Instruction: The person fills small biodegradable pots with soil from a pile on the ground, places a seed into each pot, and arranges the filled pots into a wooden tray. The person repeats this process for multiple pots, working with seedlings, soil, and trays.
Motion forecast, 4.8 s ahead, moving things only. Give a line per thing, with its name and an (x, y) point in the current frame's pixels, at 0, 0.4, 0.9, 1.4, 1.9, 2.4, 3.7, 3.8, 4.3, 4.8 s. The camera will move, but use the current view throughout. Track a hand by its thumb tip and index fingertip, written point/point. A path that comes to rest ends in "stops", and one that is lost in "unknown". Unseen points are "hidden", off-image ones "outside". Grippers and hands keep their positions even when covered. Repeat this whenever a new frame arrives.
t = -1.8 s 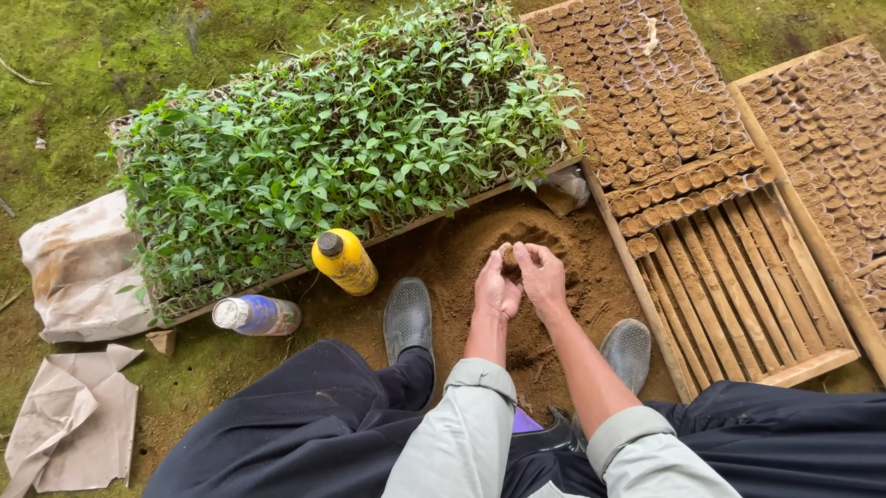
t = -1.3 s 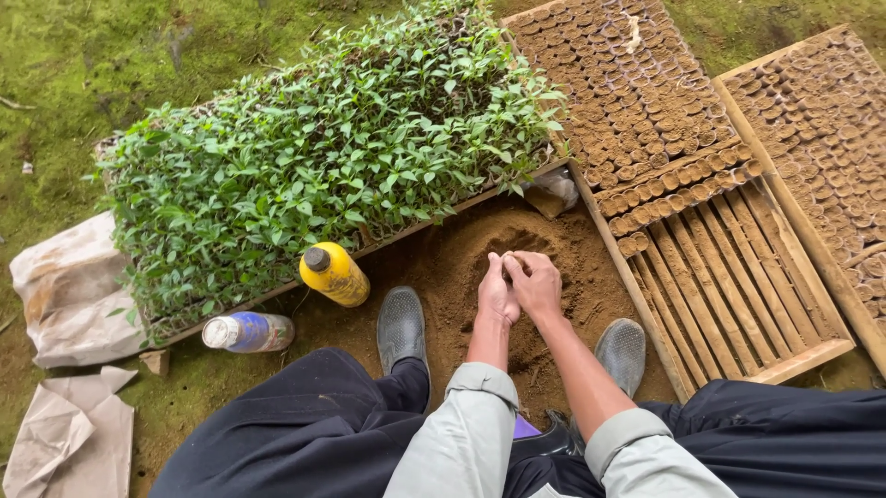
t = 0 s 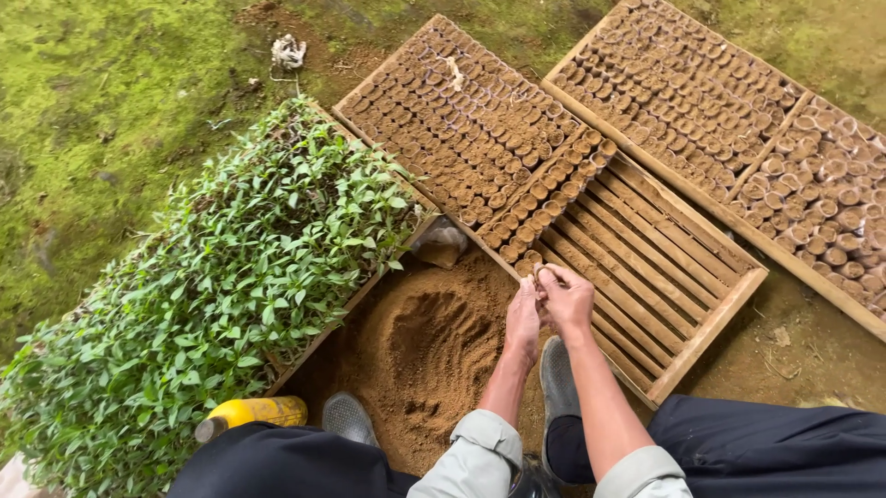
small soil-filled pot: (543, 279) (574, 246) (545, 242) (533, 247) stops
left hand: (526, 277)/(539, 278) (531, 277)/(541, 289) (519, 274)/(525, 283) (499, 294)/(505, 302) (466, 341)/(465, 333) (427, 355)/(424, 348) (390, 358)/(397, 360) (392, 358)/(397, 359) (404, 336)/(410, 335) (413, 326)/(419, 325)
right hand: (543, 270)/(546, 265) (572, 236)/(573, 233) (539, 231)/(543, 228) (532, 240)/(541, 235) (504, 285)/(502, 275) (449, 350)/(442, 349) (427, 342)/(435, 351) (434, 336)/(439, 341) (441, 255)/(442, 247) (427, 237)/(426, 228)

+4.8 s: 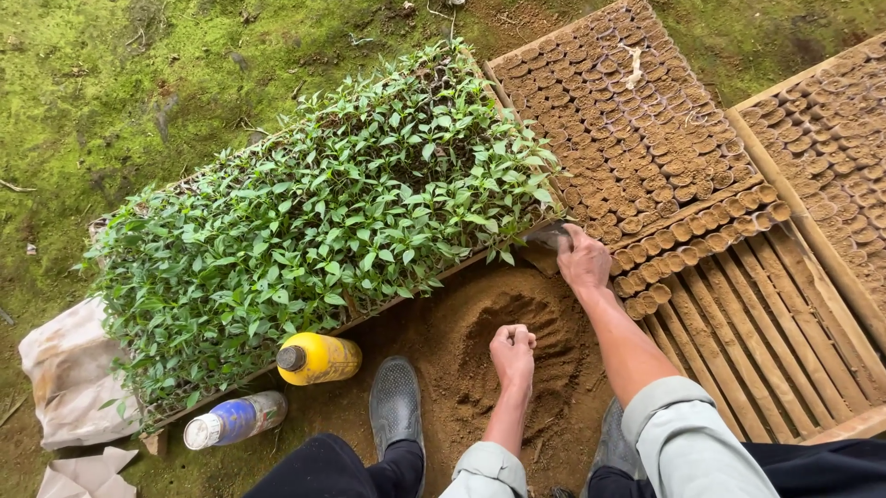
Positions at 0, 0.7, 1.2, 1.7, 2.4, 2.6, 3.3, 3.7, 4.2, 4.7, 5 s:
small translucent sleeve pot: hidden (562, 260) (543, 324) (584, 336) (577, 352) (576, 351) (560, 344) (555, 340) (551, 339) (541, 341) (509, 345)
left hand: (524, 331)/(530, 332) (517, 331)/(521, 331) (530, 330)/(535, 333) (573, 370)/(569, 359) (588, 370)/(580, 367) (585, 366)/(576, 368) (563, 360)/(559, 359) (554, 356)/(554, 355) (549, 352)/(549, 352) (538, 346)/(537, 346) (508, 350)/(507, 351)
right hand: (562, 239)/(563, 229) (570, 263)/(572, 259) (557, 321)/(560, 307) (598, 335)/(603, 326) (588, 343)/(596, 332) (581, 347)/(586, 338) (562, 348)/(565, 352) (557, 344)/(565, 343) (557, 350)/(555, 348) stops

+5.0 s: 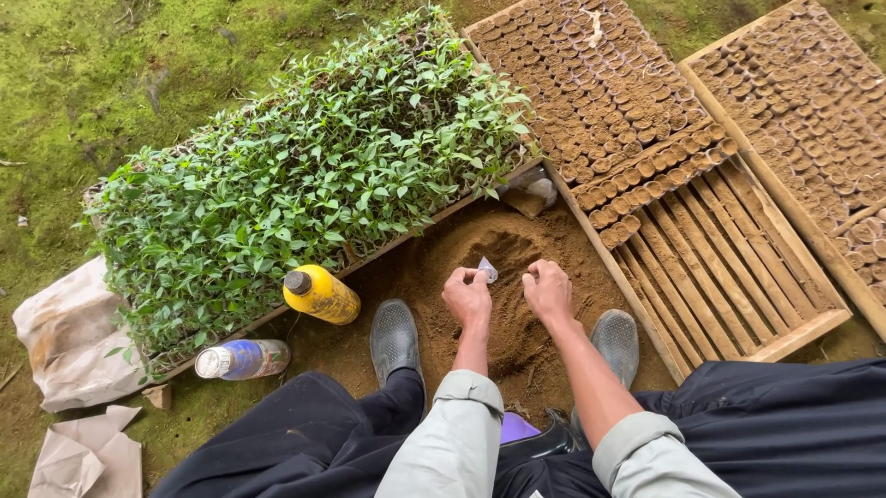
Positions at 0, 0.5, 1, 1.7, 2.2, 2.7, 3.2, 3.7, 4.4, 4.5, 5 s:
small translucent sleeve pot: (486, 271) (471, 258) (476, 248) (484, 246) (488, 259) (491, 261) (496, 265) (496, 267) (499, 270) stops
left hand: (485, 276)/(484, 276) (469, 265)/(468, 264) (471, 254)/(472, 257) (481, 252)/(481, 253) (487, 265)/(487, 265) (488, 267)/(487, 268) (497, 273)/(500, 272) stops
right hand: (529, 278)/(528, 273) (468, 359)/(460, 324) (490, 281)/(494, 244) (506, 280)/(537, 268) (517, 295)/(516, 287) (512, 256)/(509, 255) (511, 260)/(508, 258) (511, 263)/(507, 258) (514, 265)/(509, 260) (514, 266)/(509, 260) (516, 281)/(504, 277)

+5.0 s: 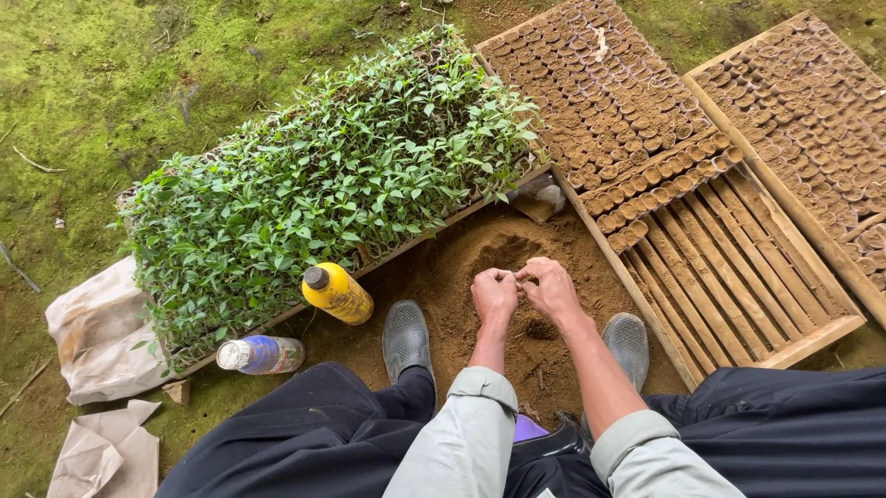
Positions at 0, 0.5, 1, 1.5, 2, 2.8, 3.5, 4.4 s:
left hand: (512, 280)/(517, 278) (496, 282)/(507, 291) (496, 271)/(500, 265) (487, 265)/(491, 255) stops
right hand: (528, 286)/(517, 282) (526, 279)/(522, 277) (531, 286)/(517, 283) (538, 272)/(527, 261) (522, 325)/(537, 304) (521, 264)/(521, 256) (519, 262)/(514, 253) (525, 274)/(505, 265)

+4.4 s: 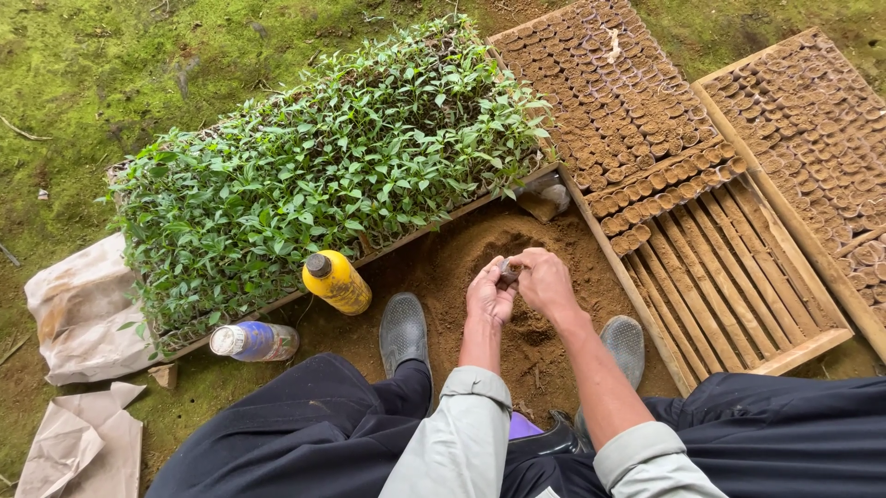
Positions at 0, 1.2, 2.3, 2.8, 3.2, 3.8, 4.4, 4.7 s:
right hand: (528, 274)/(508, 263) (530, 274)/(529, 268) (522, 264)/(514, 258) (512, 261)/(521, 253) (522, 289)/(530, 284) (529, 277)/(529, 269) (513, 261)/(511, 253) (504, 263)/(512, 261)

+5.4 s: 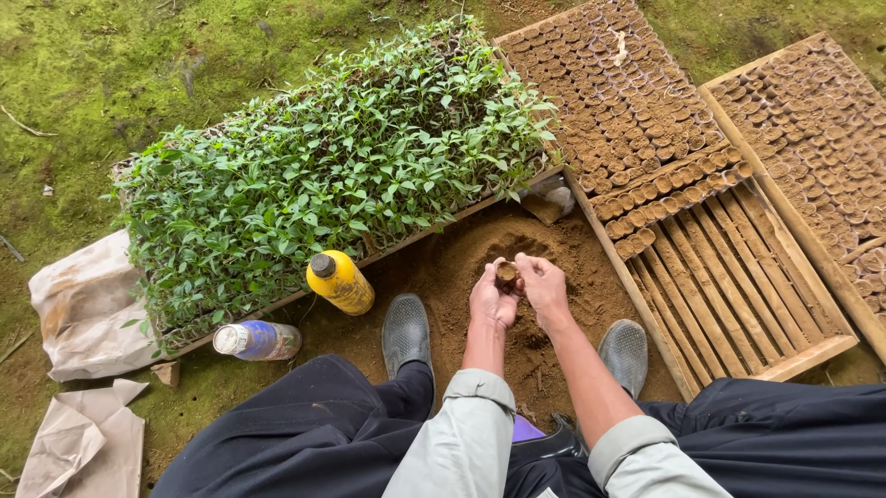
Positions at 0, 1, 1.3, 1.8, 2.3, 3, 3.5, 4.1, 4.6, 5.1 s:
small translucent sleeve pot: (507, 275) (501, 271) (500, 271) (506, 272) (518, 272) (617, 256) (678, 229) (667, 217) stops
left hand: (486, 262)/(500, 257) (480, 261)/(494, 260) (481, 259)/(495, 254) (488, 259)/(498, 253) (500, 265)/(514, 257) (632, 245)/(609, 238) (663, 242)/(652, 243) (650, 237)/(642, 245) (616, 237)/(615, 252) (564, 235)/(568, 242)
right hand: (518, 255)/(520, 260) (522, 269)/(522, 263) (500, 263)/(504, 256) (503, 264)/(515, 262) (517, 265)/(532, 258) (617, 254)/(616, 248) (686, 221)/(686, 220) (666, 209)/(668, 206) (675, 209)/(680, 209) (574, 192)/(575, 185)

